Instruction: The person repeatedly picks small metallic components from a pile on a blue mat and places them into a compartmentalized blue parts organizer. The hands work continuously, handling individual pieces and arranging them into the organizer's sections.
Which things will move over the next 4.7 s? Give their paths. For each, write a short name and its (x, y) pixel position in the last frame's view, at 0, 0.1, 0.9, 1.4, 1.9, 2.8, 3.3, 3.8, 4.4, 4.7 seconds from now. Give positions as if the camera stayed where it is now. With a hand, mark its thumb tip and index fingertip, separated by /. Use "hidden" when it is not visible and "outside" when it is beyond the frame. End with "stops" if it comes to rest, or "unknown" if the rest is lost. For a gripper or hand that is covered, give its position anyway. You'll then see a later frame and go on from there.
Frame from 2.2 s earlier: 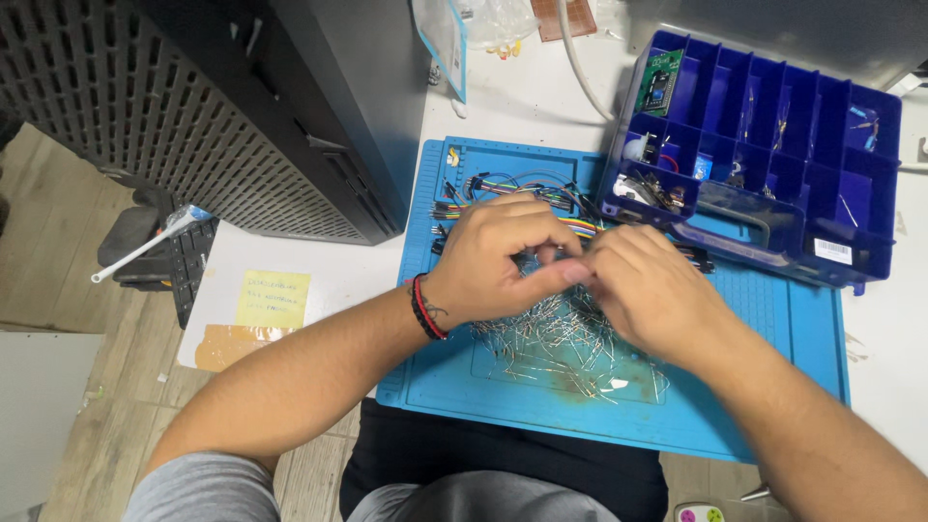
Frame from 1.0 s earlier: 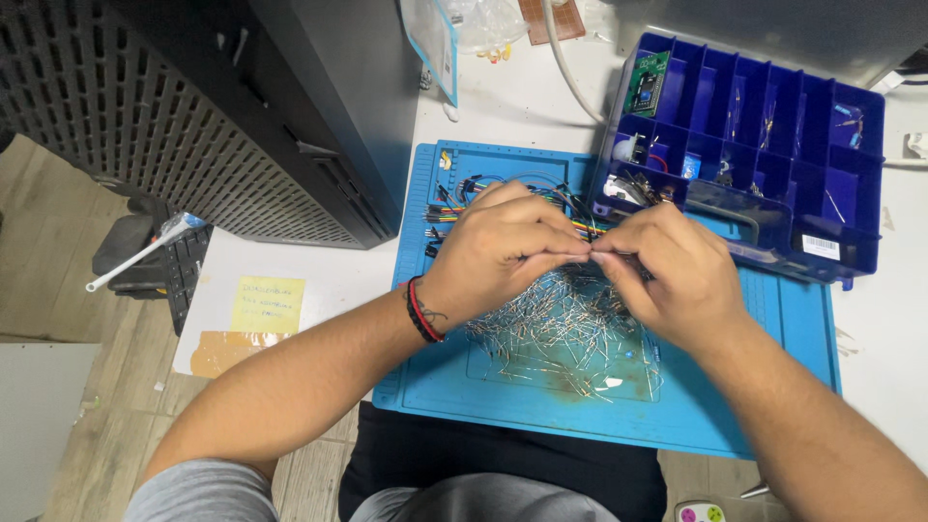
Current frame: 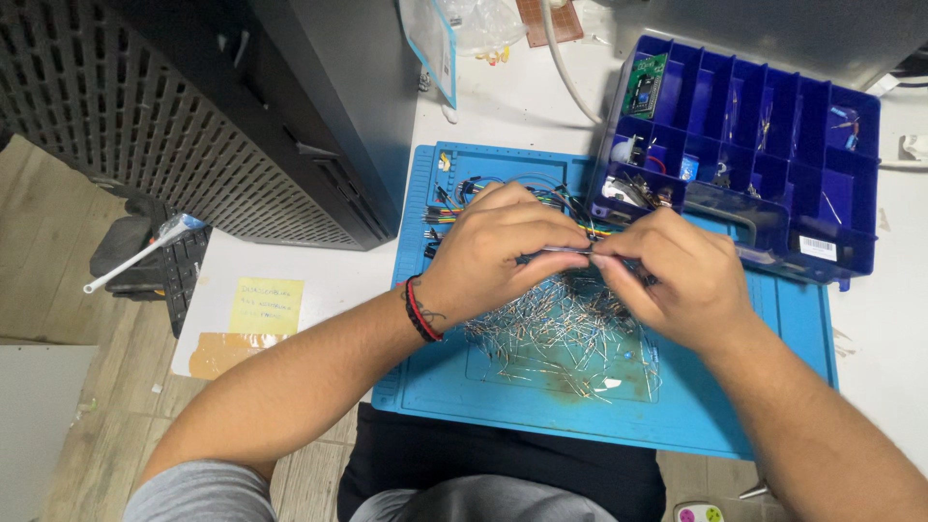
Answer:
left hand: (579, 255)/(585, 240) (580, 255)/(589, 243) (578, 254)/(588, 249) (586, 263)/(594, 249) (580, 256)/(590, 253) (583, 252)/(594, 238) (581, 252)/(593, 241) (586, 258)/(597, 252) stops

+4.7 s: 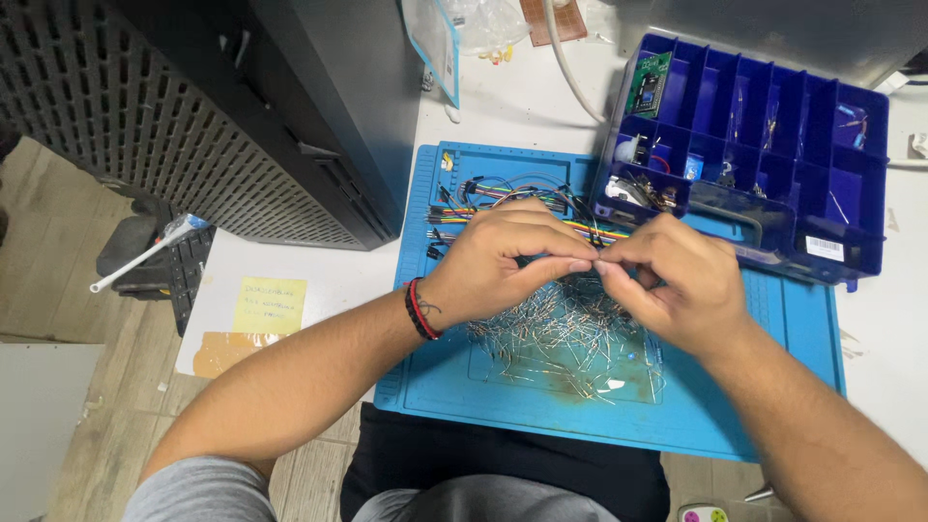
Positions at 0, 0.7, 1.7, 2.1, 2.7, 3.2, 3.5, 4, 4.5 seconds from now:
small component with thin wire leads: (596, 261) (595, 253) (597, 251) (594, 253) (590, 255) (694, 198) hidden hidden hidden
left hand: (587, 261)/(598, 259) (586, 253)/(598, 247) (579, 247)/(587, 241) (580, 249)/(589, 243) (583, 254)/(588, 245) (587, 258)/(588, 223) (589, 256)/(589, 236) (584, 258)/(587, 238) (584, 258)/(588, 245)
right hand: (600, 257)/(603, 259) (602, 250)/(602, 249) (606, 246)/(605, 250) (605, 248)/(602, 252) (604, 248)/(597, 250) (715, 193)/(709, 200) (851, 109)/(846, 107) (804, 115)/(843, 31) (785, 135)/(806, 85)

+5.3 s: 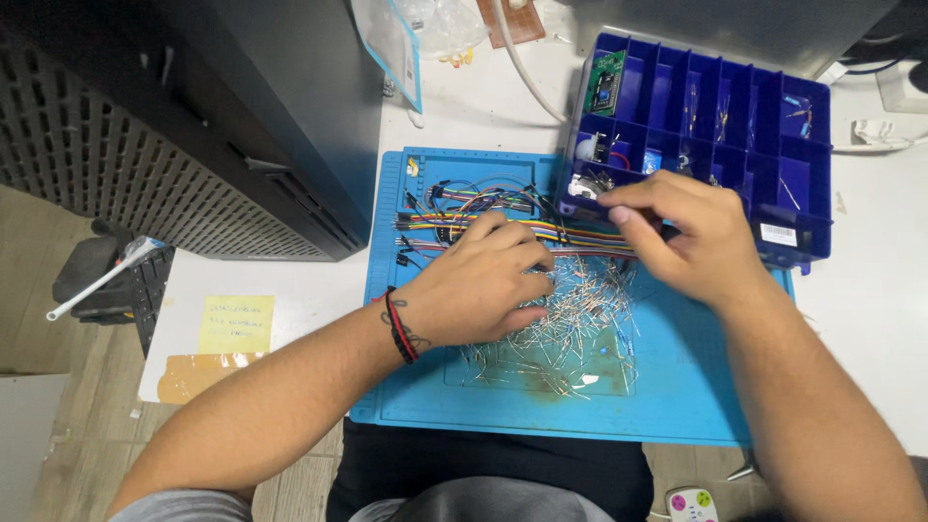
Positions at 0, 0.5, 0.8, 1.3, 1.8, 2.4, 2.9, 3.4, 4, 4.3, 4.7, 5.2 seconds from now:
small component with thin wire leads: hidden hidden hidden (558, 255) (556, 250) (556, 252) (559, 252) (599, 246) (557, 252) (561, 255) stops
left hand: (544, 322)/(539, 295) (548, 298)/(532, 299) (544, 288)/(535, 285) (542, 258)/(538, 257) (541, 254)/(533, 255) (547, 253)/(547, 248) (545, 253)/(547, 247) (551, 276)/(547, 274) (554, 277)/(558, 242) (550, 258)/(555, 252) (549, 260)/(557, 258) (547, 263)/(554, 261)
right hand: (619, 208)/(605, 203) (862, 139)/(834, 83) (576, 262)/(575, 263) (566, 268)/(564, 248) (574, 242)/(568, 243) (561, 251)/(560, 246) (567, 254)/(568, 254) (596, 242)/(610, 249) (571, 246)/(573, 248) (568, 252)/(574, 253) (564, 255)/(566, 255) (563, 253)/(563, 255)

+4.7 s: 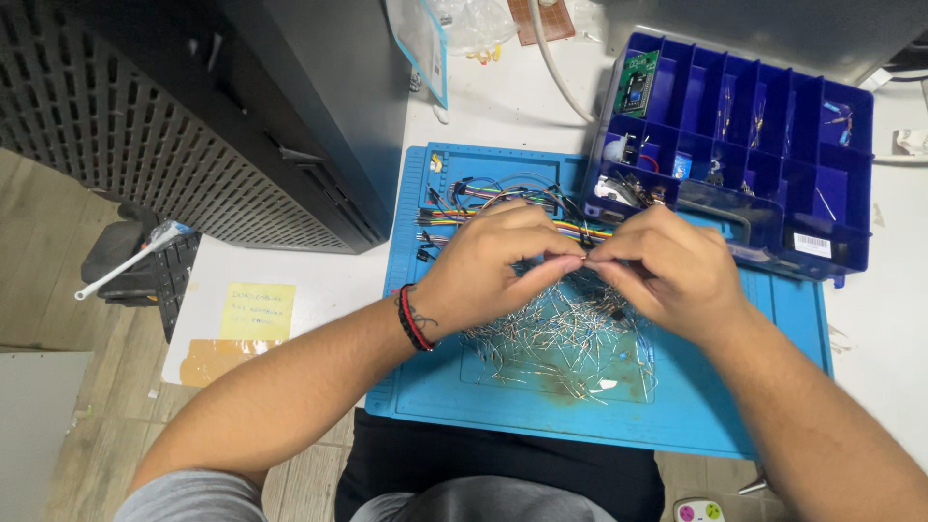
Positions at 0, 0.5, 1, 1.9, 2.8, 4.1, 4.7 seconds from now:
right hand: (590, 257)/(592, 257) (588, 255)/(589, 257) (586, 255)/(588, 255) (614, 251)/(618, 235) (590, 263)/(585, 262) (596, 259)/(597, 257) (592, 264)/(589, 259)

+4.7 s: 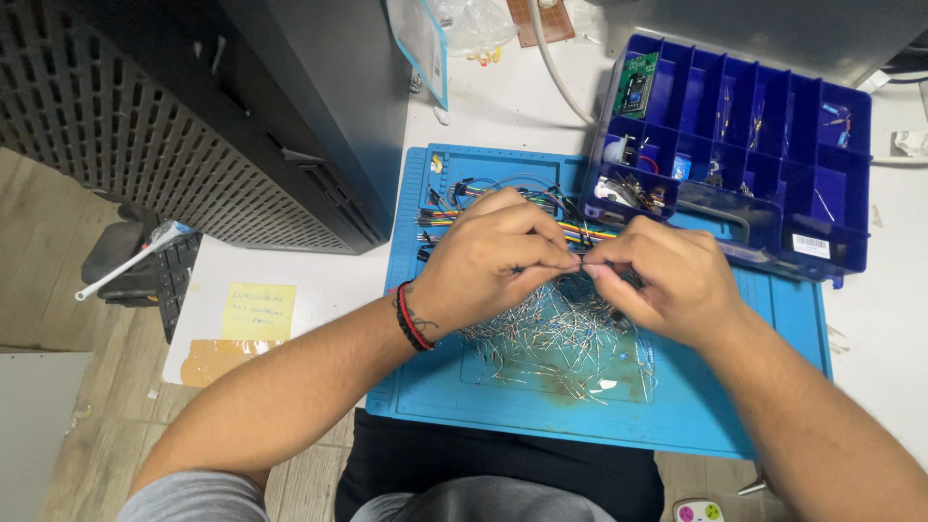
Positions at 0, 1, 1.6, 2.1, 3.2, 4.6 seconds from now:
small component with thin wire leads: (581, 262) (585, 264) (587, 265) (587, 265) (583, 255) (558, 225)
left hand: (571, 260)/(569, 266) (574, 265)/(585, 262) (578, 266)/(587, 260) (580, 267)/(584, 262) (567, 257)/(568, 258) (552, 224)/(560, 221)
right hand: (591, 265)/(588, 259) (595, 263)/(594, 261) (593, 264)/(592, 261) (590, 266)/(592, 260) (600, 243)/(599, 253) (559, 285)/(563, 289)

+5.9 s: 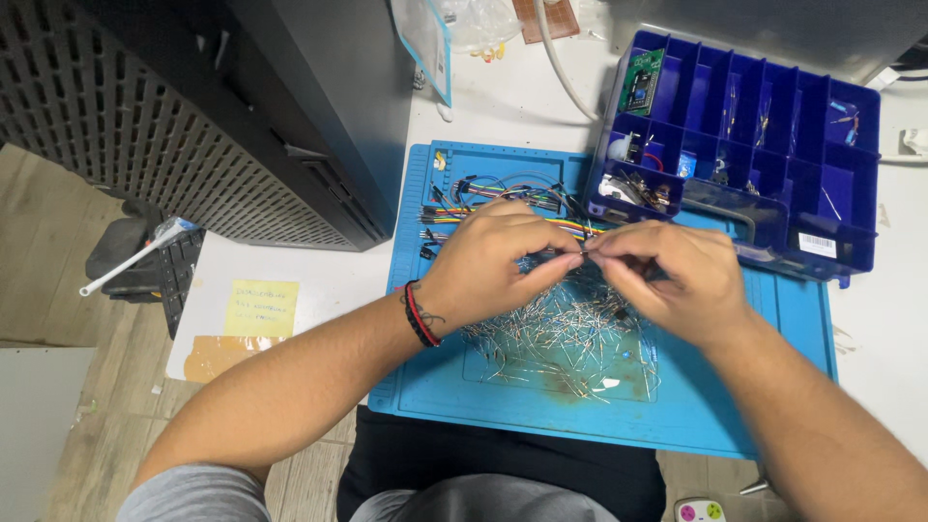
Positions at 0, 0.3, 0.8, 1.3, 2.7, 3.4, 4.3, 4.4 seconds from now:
left hand: (570, 258)/(576, 251) (575, 256)/(581, 251) (569, 258)/(578, 254) (568, 259)/(574, 255) (569, 250)/(575, 243) (576, 258)/(582, 244) (582, 266)/(592, 261) (583, 265)/(593, 263)

